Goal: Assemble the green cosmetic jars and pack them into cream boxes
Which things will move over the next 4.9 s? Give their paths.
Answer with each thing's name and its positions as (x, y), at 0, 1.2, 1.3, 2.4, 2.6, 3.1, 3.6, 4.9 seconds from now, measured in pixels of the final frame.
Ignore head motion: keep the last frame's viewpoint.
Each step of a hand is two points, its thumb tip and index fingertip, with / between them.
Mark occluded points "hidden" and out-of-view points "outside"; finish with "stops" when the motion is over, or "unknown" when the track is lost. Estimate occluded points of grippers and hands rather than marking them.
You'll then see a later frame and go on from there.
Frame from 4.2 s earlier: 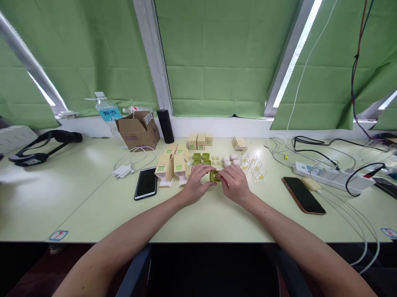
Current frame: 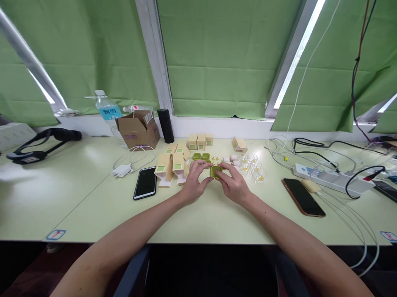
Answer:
green jar lid: (215, 172) (215, 173) (214, 173) (206, 166) (207, 166) (212, 171) stops
white inner jar cup: (227, 163) (227, 163) (227, 163) (228, 165) (225, 167) (219, 172) stops
left hand: (212, 176)/(213, 166) (211, 175)/(213, 167) (212, 176)/(213, 167) (207, 168)/(205, 161) (209, 169)/(206, 162) (212, 174)/(211, 166) (214, 177)/(212, 168) (214, 178)/(213, 168)
right hand: (220, 177)/(213, 173) (218, 178)/(217, 171) (217, 179)/(216, 171) (234, 169)/(232, 166) (223, 167)/(224, 165) (218, 172)/(216, 172) stops

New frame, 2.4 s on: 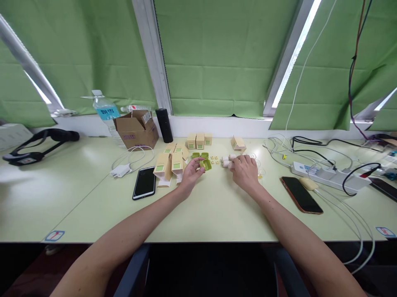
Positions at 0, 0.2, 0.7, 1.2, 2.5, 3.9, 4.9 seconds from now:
green jar lid: (205, 165) (206, 165) (211, 170) (211, 172) (212, 172) (210, 172) (208, 171)
white inner jar cup: (227, 164) (224, 166) (218, 171) (218, 172) (218, 172) (214, 175) (212, 174)
left hand: (206, 167)/(204, 160) (208, 168)/(205, 161) (211, 173)/(210, 165) (213, 176)/(211, 167) (213, 177)/(212, 168) (217, 175)/(218, 172) (216, 173)/(217, 166)
right hand: (233, 168)/(231, 165) (222, 166)/(223, 164) (217, 171)/(215, 171) (217, 171)/(215, 173) (217, 170)/(214, 172) (217, 177)/(211, 171) (215, 178)/(211, 174)

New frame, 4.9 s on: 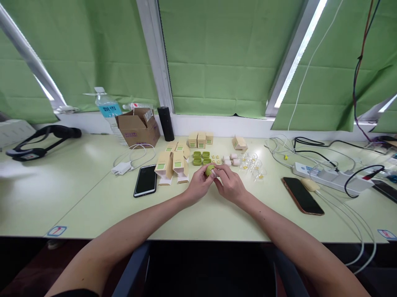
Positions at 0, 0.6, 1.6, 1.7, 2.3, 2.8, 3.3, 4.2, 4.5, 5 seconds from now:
green jar lid: (209, 170) (209, 172) (209, 171) (208, 171) (208, 171) (205, 163) (204, 162) (211, 169) stops
white inner jar cup: (213, 173) (212, 173) (212, 173) (212, 173) (212, 172) (208, 166) (208, 165) hidden hidden hidden
clear plastic jar body: (259, 175) (259, 175) (259, 175) (259, 175) (259, 175) (257, 178) (255, 182) (216, 181) (217, 179) (217, 177)
left hand: (217, 172)/(217, 165) (219, 177)/(218, 166) (216, 172)/(218, 168) (216, 172)/(218, 168) (215, 175)/(218, 170) (207, 165)/(209, 161) (206, 165)/(206, 158) (212, 175)/(211, 162) stops
right hand: (215, 177)/(212, 173) (216, 177)/(211, 167) (214, 176)/(209, 166) (214, 176)/(209, 166) (214, 176)/(210, 166) (239, 167)/(240, 163) (255, 179)/(256, 180) (215, 185)/(216, 177) (215, 182)/(217, 175) (214, 181)/(217, 174)

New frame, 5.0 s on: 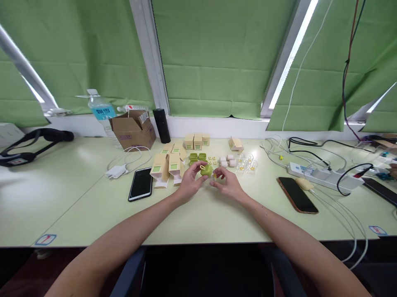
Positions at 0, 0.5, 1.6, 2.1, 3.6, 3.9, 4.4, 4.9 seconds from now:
green jar lid: (207, 171) (207, 172) (210, 171) (211, 172) (211, 178) (211, 178) (211, 178) hidden
cream box with green label: (236, 144) (236, 144) (236, 144) (236, 144) (235, 144) (231, 137) (199, 154) (207, 164)
left hand: (209, 176)/(206, 165) (209, 177)/(207, 166) (212, 175)/(203, 168) (210, 173)/(207, 169) (204, 180)/(206, 173) (204, 174)/(204, 169) (196, 161)/(193, 158) (203, 167)/(197, 163)
right hand: (211, 182)/(214, 175) (211, 182)/(214, 174) (210, 179)/(216, 173) (212, 176)/(213, 169) (239, 147)/(240, 150) (238, 142)/(236, 146) (219, 172)/(216, 172) (217, 180)/(216, 163)

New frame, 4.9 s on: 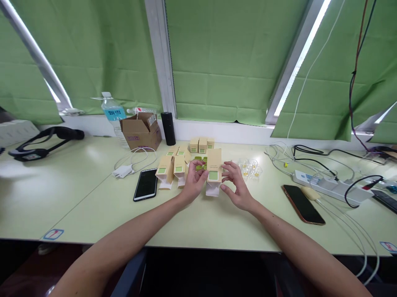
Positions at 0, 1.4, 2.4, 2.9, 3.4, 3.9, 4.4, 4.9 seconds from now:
left hand: (208, 170)/(202, 167) (214, 180)/(215, 171) (217, 186)/(216, 166) (213, 182)/(213, 168) (215, 182)/(213, 169) (217, 184)/(214, 170) stops

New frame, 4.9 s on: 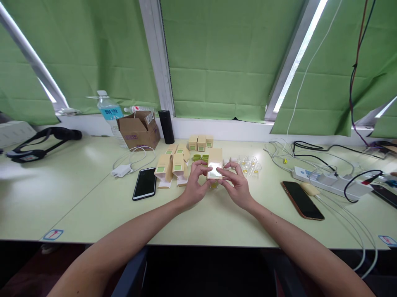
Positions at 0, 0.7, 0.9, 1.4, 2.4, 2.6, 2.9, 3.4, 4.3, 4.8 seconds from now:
green jar lid: hidden (214, 179) (214, 179) (225, 174) (228, 166) (228, 168) (218, 175) (220, 174) (214, 181) (214, 183)
clear plastic jar body: hidden (213, 185) (213, 185) (224, 180) (224, 167) (222, 169) (212, 176) (214, 176) hidden hidden
cream box with green label: (215, 164) (203, 159) (201, 161) (210, 176) (211, 178) (211, 179) (213, 187) stops
left hand: (215, 179)/(212, 170) (206, 169)/(196, 162) (203, 168)/(193, 159) (207, 181)/(204, 164) (208, 174)/(210, 170) (209, 174)/(212, 167) (210, 178)/(216, 169) (203, 178)/(213, 166) stops
right hand: (220, 179)/(216, 169) (217, 185)/(214, 166) (215, 185)/(215, 166) (227, 181)/(225, 165) (226, 171)/(230, 160) (225, 175)/(231, 162) (218, 182)/(223, 167) (220, 181)/(219, 172) (217, 178)/(214, 180) (225, 172)/(222, 170)

